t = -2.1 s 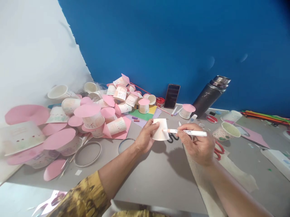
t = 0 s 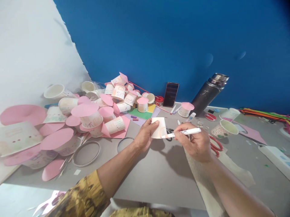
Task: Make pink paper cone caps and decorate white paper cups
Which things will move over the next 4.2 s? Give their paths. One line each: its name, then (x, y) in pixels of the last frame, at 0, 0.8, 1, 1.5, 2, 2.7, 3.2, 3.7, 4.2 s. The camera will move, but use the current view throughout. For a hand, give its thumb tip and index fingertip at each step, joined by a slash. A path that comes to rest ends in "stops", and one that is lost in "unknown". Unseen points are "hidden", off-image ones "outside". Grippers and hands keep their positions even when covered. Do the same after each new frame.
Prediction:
white marker with peach tip: (182, 133) (186, 127) (184, 129) (187, 127) (191, 126) (185, 131) (183, 135) (186, 131) (186, 130)
right hand: (176, 132)/(176, 136) (181, 125)/(179, 127) (179, 128)/(177, 130) (183, 125)/(182, 128) (185, 123)/(185, 127) (179, 129)/(179, 132) (176, 132)/(176, 137) (180, 130)/(179, 134) (182, 129)/(180, 133)

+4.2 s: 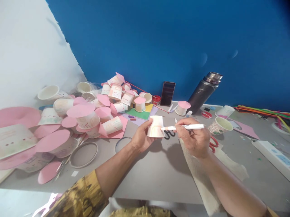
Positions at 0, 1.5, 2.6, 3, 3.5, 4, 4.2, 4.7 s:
white marker with peach tip: (183, 127) (183, 130) (180, 132) (179, 132) (181, 128) (187, 123) (189, 117) (182, 112)
left hand: (153, 119)/(158, 120) (155, 120)/(159, 120) (157, 121)/(158, 123) (158, 122)/(158, 123) (157, 121)/(158, 123) (154, 119)/(159, 120) (152, 118)/(161, 120) (151, 118)/(154, 118)
right hand: (178, 127)/(177, 131) (177, 129)/(177, 133) (173, 131)/(173, 135) (173, 131)/(173, 135) (176, 127)/(175, 131) (181, 122)/(180, 126) (187, 114)/(184, 116) (178, 111)/(176, 113)

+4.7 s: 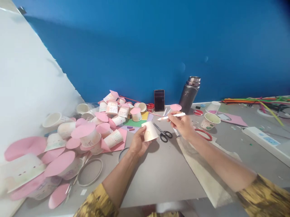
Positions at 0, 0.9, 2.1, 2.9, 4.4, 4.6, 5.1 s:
white paper cup with pale drawing: (150, 131) (147, 129) (154, 136) stops
white marker with peach tip: (172, 116) (168, 132) (175, 132) stops
left hand: (147, 126)/(150, 126) (143, 125)/(147, 124) (152, 129)/(156, 129) (153, 129)/(156, 129) (150, 129)/(156, 129) stops
right hand: (168, 116)/(168, 118) (164, 132)/(161, 130) (170, 132)/(170, 132) (169, 133)/(168, 132) (171, 131)/(170, 131) stops

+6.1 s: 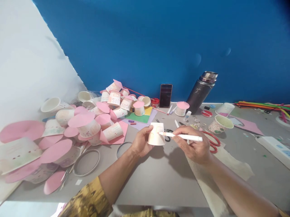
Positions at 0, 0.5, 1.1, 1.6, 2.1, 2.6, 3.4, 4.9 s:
white paper cup with pale drawing: (157, 134) (156, 134) (156, 134) (157, 135) (157, 133) (156, 131) (174, 137) (159, 120)
white marker with peach tip: (181, 136) (186, 132) (186, 132) (184, 134) (188, 126) (173, 132) (184, 124) (182, 131)
left hand: (154, 126)/(158, 127) (153, 125)/(160, 126) (152, 125)/(160, 126) (154, 126)/(159, 127) (154, 126)/(157, 125) (153, 122)/(157, 123) (168, 145)/(167, 131) (157, 129)/(159, 129)
right hand: (175, 136)/(174, 137) (179, 132)/(179, 133) (180, 131)/(180, 132) (178, 133)/(177, 134) (183, 128)/(180, 124) (169, 136)/(165, 134) (180, 126)/(176, 126) (177, 131)/(174, 129)

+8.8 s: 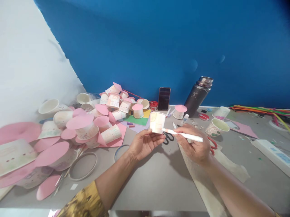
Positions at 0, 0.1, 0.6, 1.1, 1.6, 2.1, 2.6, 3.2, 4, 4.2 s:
white paper cup with pale drawing: (157, 123) (158, 123) (158, 123) (159, 124) (158, 124) (163, 129) (164, 134) (170, 122) (159, 123) (159, 123)
white marker with peach tip: (182, 134) (183, 134) (182, 134) (183, 134) (181, 135) (192, 123) (182, 124) (188, 125) (175, 133) (175, 133)
left hand: (153, 130)/(159, 130) (154, 131)/(159, 130) (154, 131)/(159, 131) (154, 131)/(159, 132) (154, 131)/(159, 131) (160, 136)/(161, 130) (159, 144)/(158, 126) (164, 138)/(160, 129) (155, 135)/(151, 143) (154, 134)/(150, 143)
right hand: (177, 134)/(174, 133) (177, 133)/(174, 132) (177, 134)/(173, 132) (177, 133)/(175, 132) (175, 135)/(172, 135) (185, 124)/(183, 119) (177, 126)/(173, 123) (181, 123)/(181, 123) (170, 130)/(170, 131) (169, 131)/(169, 132)

